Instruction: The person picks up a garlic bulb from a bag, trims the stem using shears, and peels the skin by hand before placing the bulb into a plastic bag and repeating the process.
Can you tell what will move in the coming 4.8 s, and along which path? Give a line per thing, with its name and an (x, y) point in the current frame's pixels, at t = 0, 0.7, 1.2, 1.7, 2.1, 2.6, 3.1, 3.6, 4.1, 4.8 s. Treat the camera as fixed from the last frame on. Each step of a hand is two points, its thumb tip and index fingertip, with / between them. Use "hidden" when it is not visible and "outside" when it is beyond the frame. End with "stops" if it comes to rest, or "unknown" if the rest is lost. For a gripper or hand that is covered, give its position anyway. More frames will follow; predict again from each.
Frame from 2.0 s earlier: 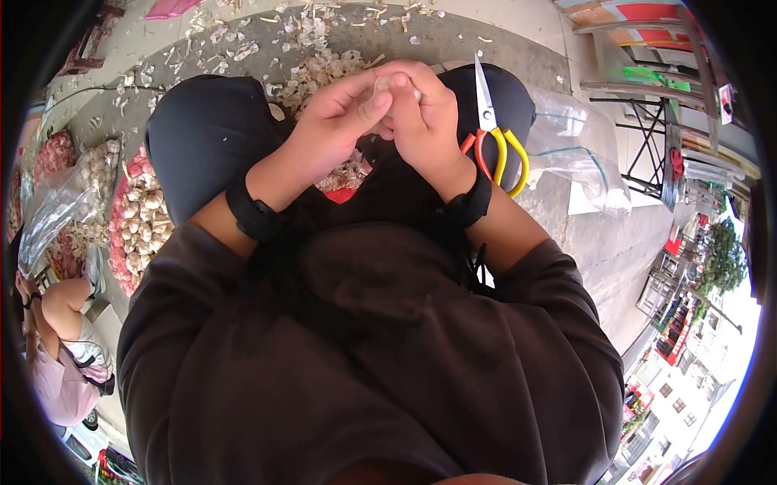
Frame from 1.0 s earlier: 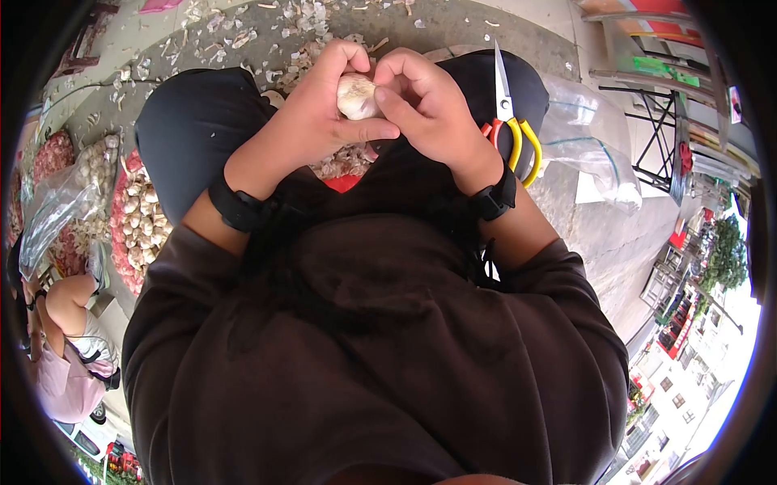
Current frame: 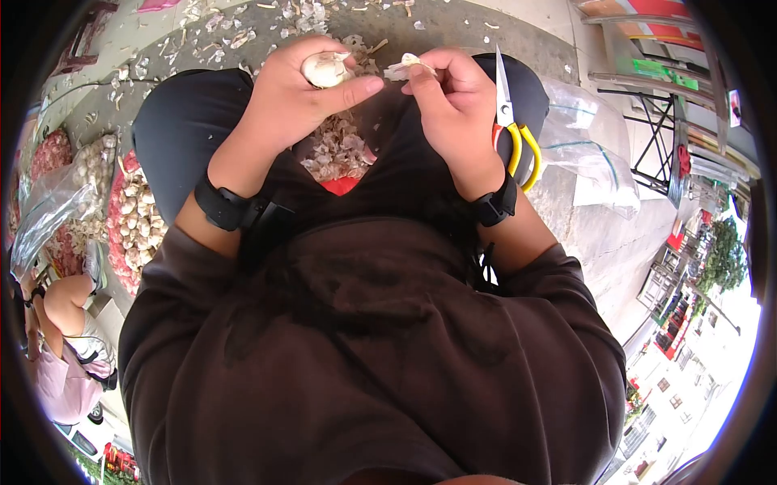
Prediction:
white garlic bulb: (324, 69) (350, 89) (362, 94) (357, 84) (353, 87) (355, 91) (354, 58) (351, 71) (359, 62) (371, 68)
left hand: (372, 85)/(349, 77) (365, 106)/(369, 67) (372, 116)/(381, 81) (362, 111)/(380, 59) (354, 109)/(377, 60) (351, 80)/(372, 65) (349, 61)/(371, 34) (342, 76)/(369, 41) (353, 75)/(371, 35) (374, 93)/(370, 49)
right hand: (402, 81)/(405, 81) (373, 94)/(366, 74) (382, 95)/(392, 91) (382, 84)/(389, 69) (381, 80)/(381, 75) (364, 95)/(359, 73) (377, 88)/(378, 71) (356, 99)/(368, 51) (381, 76)/(383, 61) (384, 82)/(390, 68)

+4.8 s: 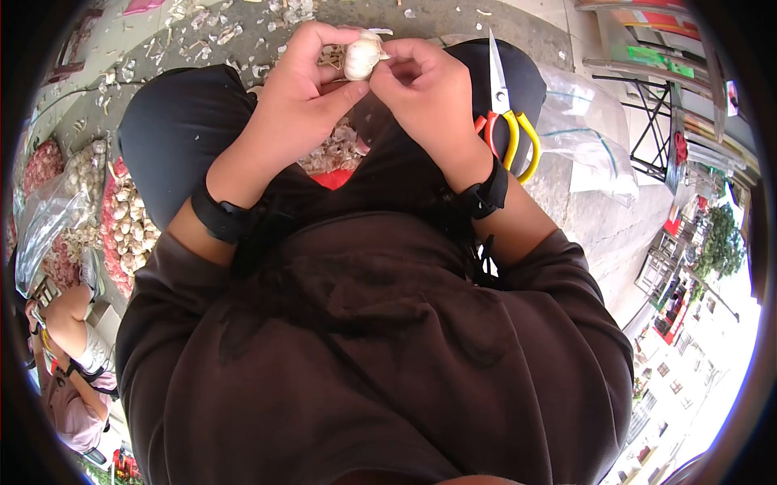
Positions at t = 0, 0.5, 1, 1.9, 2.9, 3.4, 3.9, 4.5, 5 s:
white garlic bulb: (362, 57) (337, 67) (343, 94) (663, 143) hidden hidden hidden hidden hidden
shears with orange and yellow handles: (501, 113) (501, 113) (501, 113) (501, 113) (501, 113) (494, 115) (415, 135) (443, 137) (466, 133)
clear plastic bag: (584, 129) (584, 129) (584, 129) (584, 129) (565, 136) (534, 127) stops
left hand: (365, 83)/(360, 37) (327, 59)/(356, 34) (334, 49)/(362, 45) (374, 93)/(370, 47) (374, 122)/(373, 82) (375, 120)/(375, 84) (354, 80)/(349, 56) (324, 60)/(323, 41) outside
right hand: (375, 71)/(381, 56) (385, 70)/(390, 58) (331, 130)/(329, 40) (654, 122)/(656, 123) (579, 104)/(565, 98) (481, 162)/(496, 121) (424, 191)/(423, 150) (443, 194)/(451, 160) (492, 172)/(518, 138)

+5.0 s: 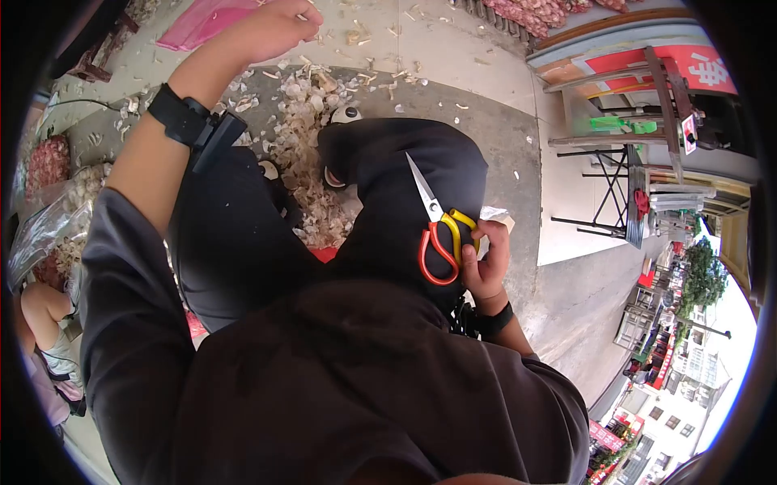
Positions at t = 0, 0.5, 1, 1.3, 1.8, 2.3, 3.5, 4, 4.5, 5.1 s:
brownish garlic bulb: hidden hidden hidden (334, 63) (464, 197) (440, 226) (405, 232) (393, 215) (349, 94) (357, 114)
shears with orange and yellow handles: (439, 221) (453, 232) (460, 236) (437, 233) (411, 234) (411, 234) (411, 234) (399, 250) (463, 200) (437, 170)
clear plastic bag: (495, 216) (495, 216) (495, 216) (495, 216) (495, 216) (533, 222) (510, 159) stops
left hand: (311, 34)/(316, 25) (337, 81)/(341, 66) (307, 117)/(306, 98) (337, 76)/(326, 40) (440, 225)/(471, 171) (430, 238)/(456, 199) (404, 249)/(418, 216) (408, 222)/(404, 204) (332, 91)/(360, 70) (330, 94)/(370, 102)
right hand: (458, 248)/(477, 223) (466, 237)/(482, 215) (474, 230)/(485, 211) (472, 234)/(483, 212) (479, 231)/(507, 210) (535, 209)/(530, 203) (585, 238)/(589, 222) (419, 280)/(419, 250) (476, 243)/(477, 210) (414, 231)/(449, 158)

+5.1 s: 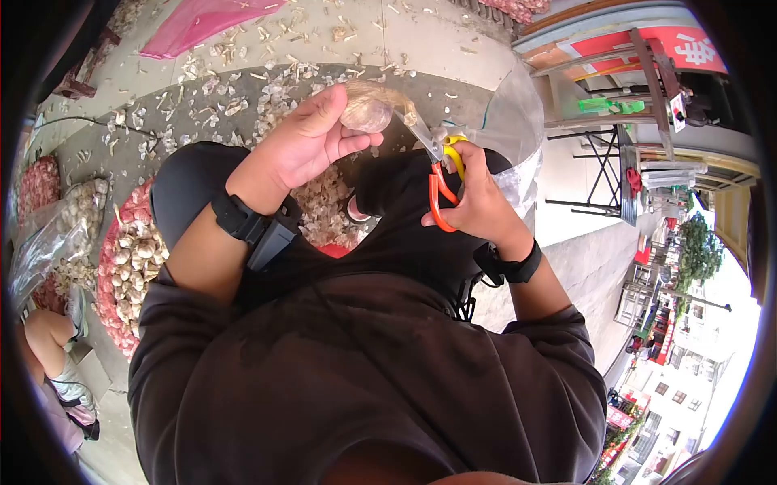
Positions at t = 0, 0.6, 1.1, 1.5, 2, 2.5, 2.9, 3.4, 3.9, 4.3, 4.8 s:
brownish garlic bulb: (365, 108) (386, 119) (379, 124) (373, 120) (376, 125) (376, 136) (374, 144) (393, 155) (390, 161) (388, 165) (384, 156)
shears with orange and yellow handles: (439, 160) (433, 160) (424, 155) (475, 159) (479, 227) (473, 233) (473, 232) (488, 234) (505, 238) stops
left hand: (336, 89)/(375, 96) (387, 125)/(396, 99) (400, 148)/(399, 116) (387, 143)/(390, 109) (393, 148)/(394, 115) (387, 150)/(391, 123) (378, 154)/(394, 131) (406, 180)/(410, 136) (409, 178)/(405, 143) (406, 169)/(400, 151) (402, 160)/(397, 147)
right hand: (422, 221)/(453, 147) (417, 188)/(451, 147) (418, 171)/(441, 156) (472, 182)/(495, 165) (486, 260)/(504, 251) (479, 247)/(498, 239) (476, 216)/(489, 204) (409, 177)/(414, 141) (399, 175)/(409, 167) (399, 176)/(399, 165) (406, 169)/(411, 170)

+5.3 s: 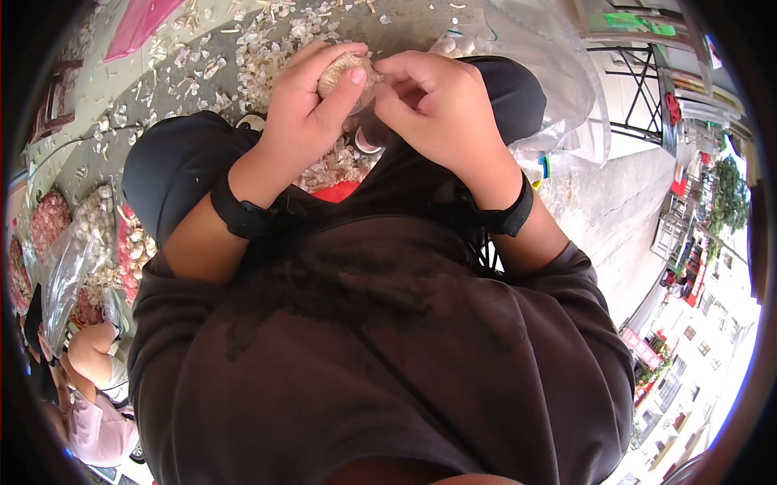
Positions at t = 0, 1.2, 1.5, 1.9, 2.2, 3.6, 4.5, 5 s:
brownish garlic bulb: (346, 80) (328, 65) (339, 85) (344, 99) (345, 106) (350, 82) (343, 97) (343, 102)
left hand: (366, 76)/(366, 55) (294, 41)/(320, 31) (329, 46)/(343, 61) (346, 53)/(355, 75) (348, 59)/(357, 79) (375, 84)/(371, 73) (367, 100)/(366, 90) (363, 126)/(368, 91)
right hand: (380, 91)/(383, 80) (380, 74)/(376, 42) (372, 88)/(355, 53) (375, 88)/(362, 69) (378, 88)/(363, 74) (381, 75)/(381, 64) (377, 86)/(368, 74) (367, 95)/(359, 83)

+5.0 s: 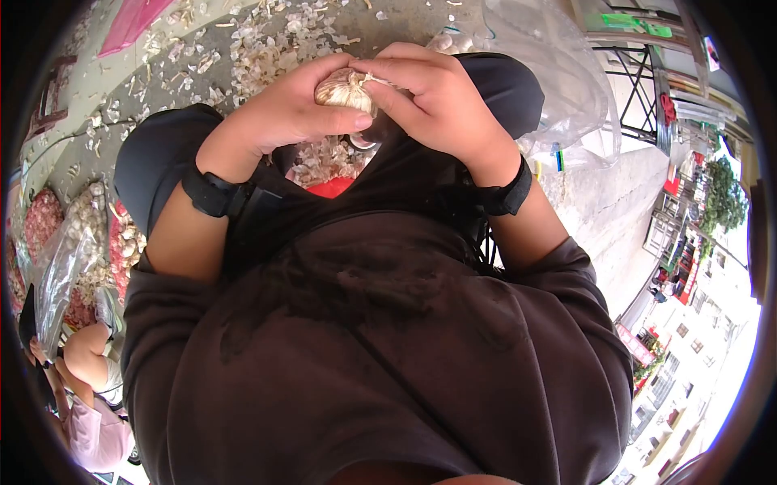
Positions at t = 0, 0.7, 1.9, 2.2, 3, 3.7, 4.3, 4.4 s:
brownish garlic bulb: (345, 93) (355, 92) (359, 71) (342, 77) (334, 74) (332, 67) (342, 83) (336, 79)
left hand: (366, 118)/(369, 83) (364, 130)/(376, 71) (356, 83)/(363, 45) (335, 82)/(360, 39) (362, 92)/(341, 63) (365, 104)/(338, 52) (372, 115)/(349, 64) (366, 106)/(348, 54)
right hand: (370, 87)/(362, 75) (384, 64)/(380, 52) (392, 56)/(395, 50) (412, 48)/(414, 39) (360, 82)/(362, 57) (363, 75)/(355, 51) (367, 82)/(363, 69) (365, 76)/(360, 64)

